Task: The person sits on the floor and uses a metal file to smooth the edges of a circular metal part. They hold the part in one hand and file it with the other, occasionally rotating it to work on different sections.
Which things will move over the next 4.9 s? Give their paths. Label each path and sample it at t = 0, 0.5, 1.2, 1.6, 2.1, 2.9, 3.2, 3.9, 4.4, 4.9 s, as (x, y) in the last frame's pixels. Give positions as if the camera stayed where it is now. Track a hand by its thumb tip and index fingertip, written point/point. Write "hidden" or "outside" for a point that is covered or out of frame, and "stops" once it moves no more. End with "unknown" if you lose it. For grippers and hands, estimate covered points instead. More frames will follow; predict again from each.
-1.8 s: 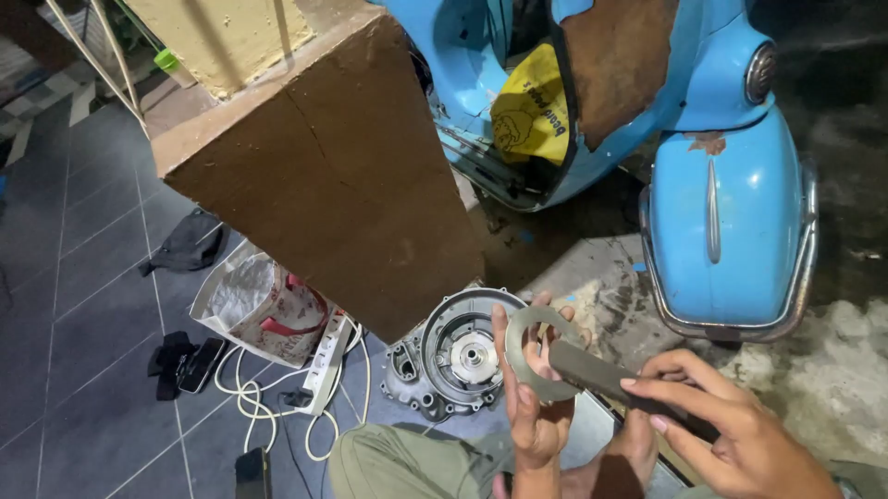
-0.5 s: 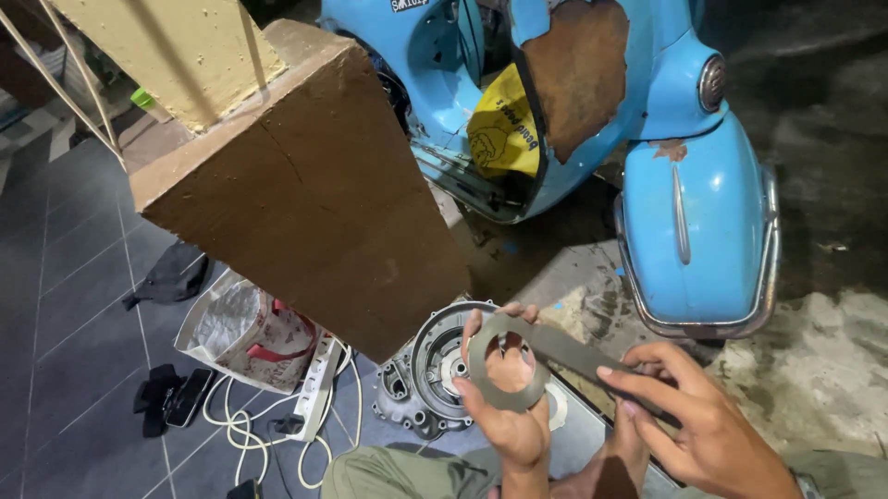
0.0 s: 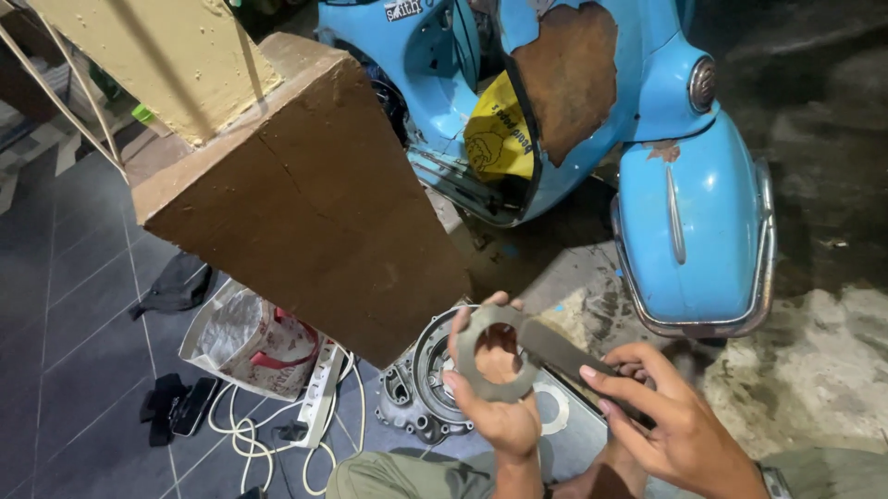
flat metal ring: (497, 353) (495, 357) (501, 368) (503, 365) (498, 356) (507, 353) (507, 354) (503, 357) (514, 351) (519, 362)
flat metal file: (583, 371) (574, 375) (563, 381) (566, 380) (568, 382) (573, 380) (573, 375) (575, 376) (582, 371) (593, 358)
left hand: (446, 374)/(469, 304) (448, 385)/(463, 317) (456, 400)/(469, 332) (462, 398)/(472, 330) (453, 387)/(473, 322) (452, 371)/(487, 307) (457, 370)/(489, 307) (460, 390)/(464, 318) (481, 385)/(479, 319) (483, 392)/(479, 323)
right hand: (609, 415)/(583, 378) (597, 425)/(577, 387) (587, 432)/(568, 393) (589, 431)/(571, 395) (592, 426)/(573, 393) (607, 424)/(576, 391) (605, 422)/(583, 391) (594, 428)/(577, 389) (592, 424)/(582, 383) (604, 408)/(593, 361)

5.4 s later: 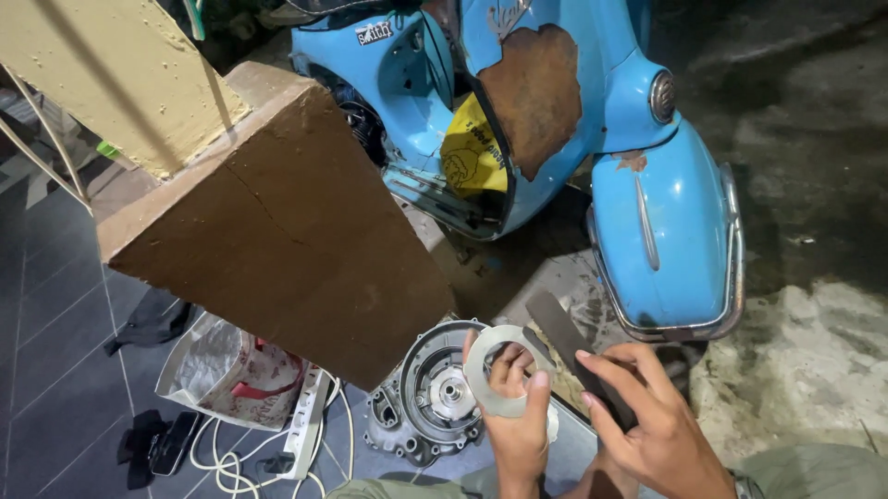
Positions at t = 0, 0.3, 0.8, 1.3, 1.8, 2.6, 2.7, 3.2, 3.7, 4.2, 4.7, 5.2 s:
flat metal ring: (508, 370) (501, 368) (494, 373) (494, 373) (523, 388) (525, 400) (504, 393) (478, 391) (476, 391) (474, 391) (463, 392) (463, 389)
flat metal file: (580, 356) (585, 350) (563, 365) (554, 371) (565, 364) (584, 342) (601, 325) (569, 366) (555, 373) (552, 375) (547, 387) (545, 393)
left hand: (543, 385)/(475, 333) (498, 369)/(464, 333) (471, 388)/(452, 344) (475, 386)/(458, 344) (511, 401)/(492, 358) (505, 412)/(495, 370) (479, 409)/(469, 366) (454, 405)/(440, 362) (447, 407)/(440, 360) (445, 407)/(437, 359) (436, 410)/(426, 362) (435, 408)/(428, 360)
right hand: (588, 406)/(579, 359) (596, 398)/(587, 349) (572, 413)/(566, 363) (557, 417)/(549, 371) (569, 413)/(566, 366) (590, 383)/(584, 344) (606, 369)/(603, 327) (602, 396)/(574, 365) (603, 406)/(561, 374) (602, 415)/(558, 380) (590, 425)/(554, 392) (582, 431)/(551, 401)

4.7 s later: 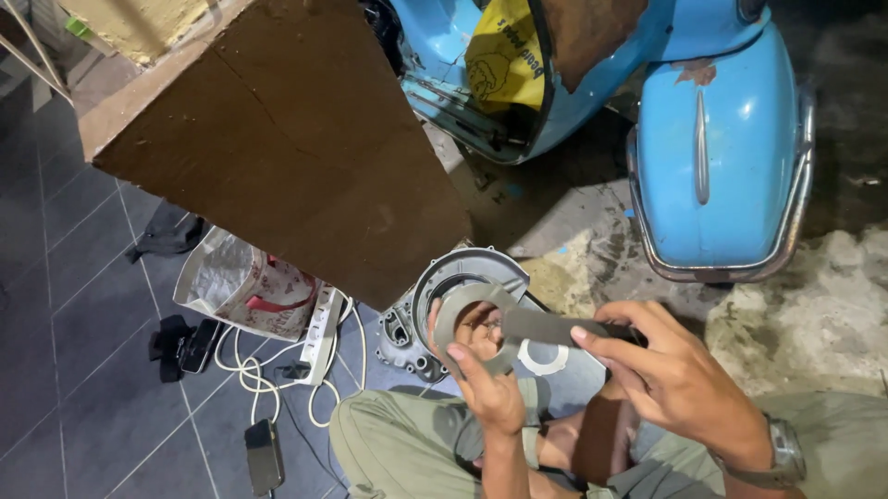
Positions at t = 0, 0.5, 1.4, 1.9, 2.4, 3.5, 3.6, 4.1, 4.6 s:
flat metal ring: (477, 330) (478, 327) (492, 332) (512, 335) (506, 328) (487, 332) (501, 340) (492, 335) (491, 331)
flat metal file: (569, 330) (567, 336) (545, 321) (556, 309) (546, 310) (530, 320) (538, 315) (532, 316) (529, 319)
left hand: (449, 347)/(439, 297) (447, 345)/(441, 295) (469, 354)/(452, 307) (503, 359)/(483, 314) (497, 356)/(477, 308) (471, 357)/(455, 307) (485, 367)/(471, 315) (485, 361)/(499, 314) (482, 354)/(476, 304)
right hand: (611, 370)/(577, 336) (603, 376)/(573, 344) (554, 371)/(550, 336) (560, 355)/(558, 324) (552, 358)/(550, 324) (540, 365)/(535, 334) (545, 359)/(543, 330) (540, 361)/(536, 330) (535, 363)/(534, 334)

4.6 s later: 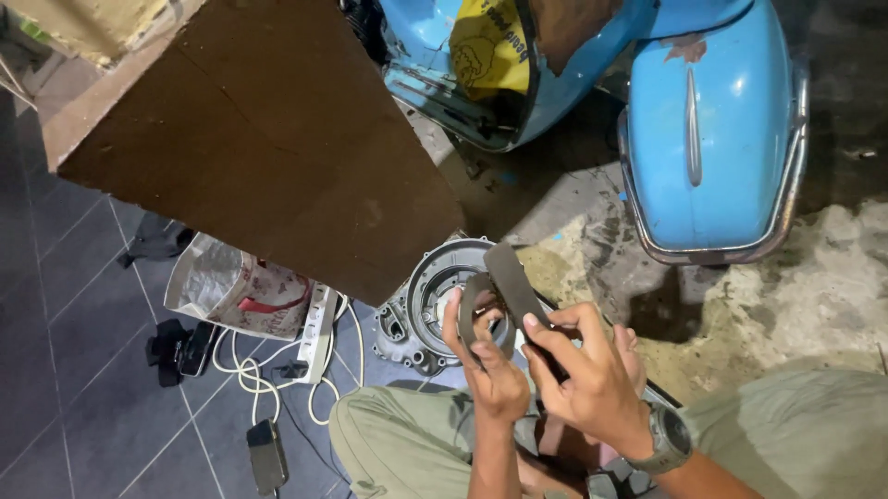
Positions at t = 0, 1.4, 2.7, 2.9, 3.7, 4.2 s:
flat metal ring: (487, 322) (493, 320) (505, 317) (502, 315) (491, 304) (488, 309)
flat metal file: (526, 308) (532, 306) (601, 274) (574, 288) (545, 301) (578, 264)
left hand: (478, 346)/(470, 295) (478, 347)/(466, 293) (462, 319)/(471, 270) (463, 325)/(466, 271) (456, 323)/(459, 266) (444, 326)/(451, 270)
right hand: (532, 353)/(531, 324) (538, 352)/(535, 323) (600, 315)/(613, 270) (580, 335)/(587, 294) (548, 346)/(549, 311) (580, 308)/(582, 272)

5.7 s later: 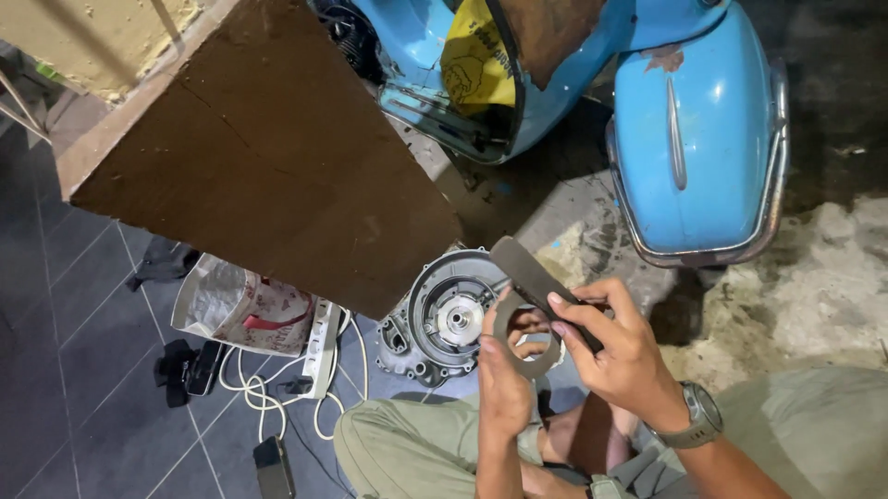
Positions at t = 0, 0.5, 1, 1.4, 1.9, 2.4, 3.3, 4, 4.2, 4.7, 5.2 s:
flat metal ring: (527, 333) (532, 337) (543, 346) (540, 343) (545, 346) (545, 350) (552, 360) (554, 361) (558, 357) (565, 360) (570, 357)
flat metal file: (545, 291) (550, 297) (550, 306) (556, 300) (541, 313) (555, 303) (550, 309) (541, 325) (555, 311) (552, 322) (543, 325)
left hand: (486, 339)/(514, 289) (503, 331)/(542, 323) (524, 338)/(556, 334) (517, 338)/(550, 331) (523, 341)/(553, 352) (533, 341)/(556, 336) (539, 363)/(563, 347) (547, 358)/(560, 347) (548, 359)/(569, 352) (563, 361)/(570, 342) (568, 360)/(571, 346)
right hand: (563, 331)/(556, 304) (575, 329)/(560, 287) (574, 330)/(556, 289) (578, 323)/(563, 284) (566, 335)/(549, 299) (581, 321)/(561, 285) (583, 317)/(554, 290) (581, 331)/(545, 308) (586, 323)/(559, 295) (582, 333)/(550, 306) (580, 332)/(544, 307)

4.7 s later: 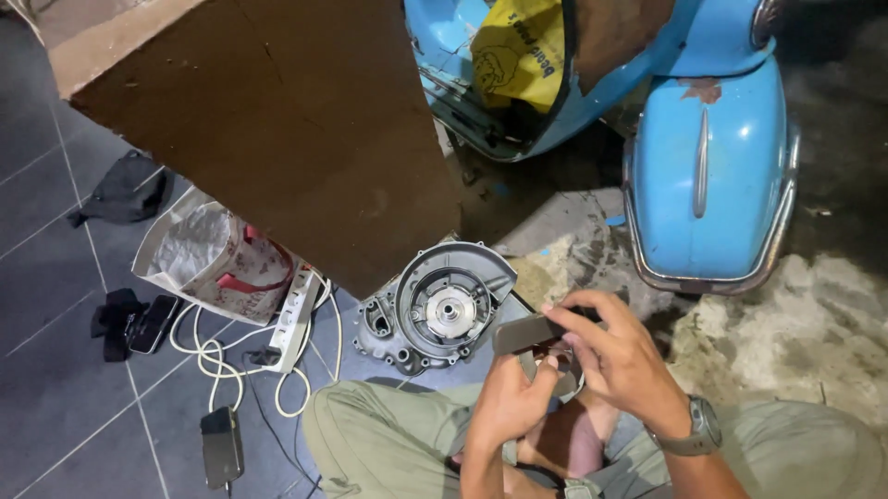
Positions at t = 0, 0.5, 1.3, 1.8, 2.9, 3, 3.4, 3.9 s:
flat metal ring: (549, 366) (553, 363) (527, 337) (513, 341) (542, 348) stops
flat metal file: (545, 327) (537, 329) (622, 274) (617, 271) (564, 303) (563, 306) (567, 304) (559, 309)
left hand: (549, 367)/(555, 348) (552, 366)/(554, 352) (518, 340)/(536, 313) (462, 335)/(501, 294) (515, 346)/(518, 305) (522, 349)/(526, 308) (526, 352)/(539, 314) (519, 352)/(531, 309)
right hand: (573, 341)/(547, 311) (572, 340)/(541, 311) (627, 303)/(621, 256) (623, 304)/(623, 254) (585, 329)/(567, 288) (582, 330)/(565, 290) stops

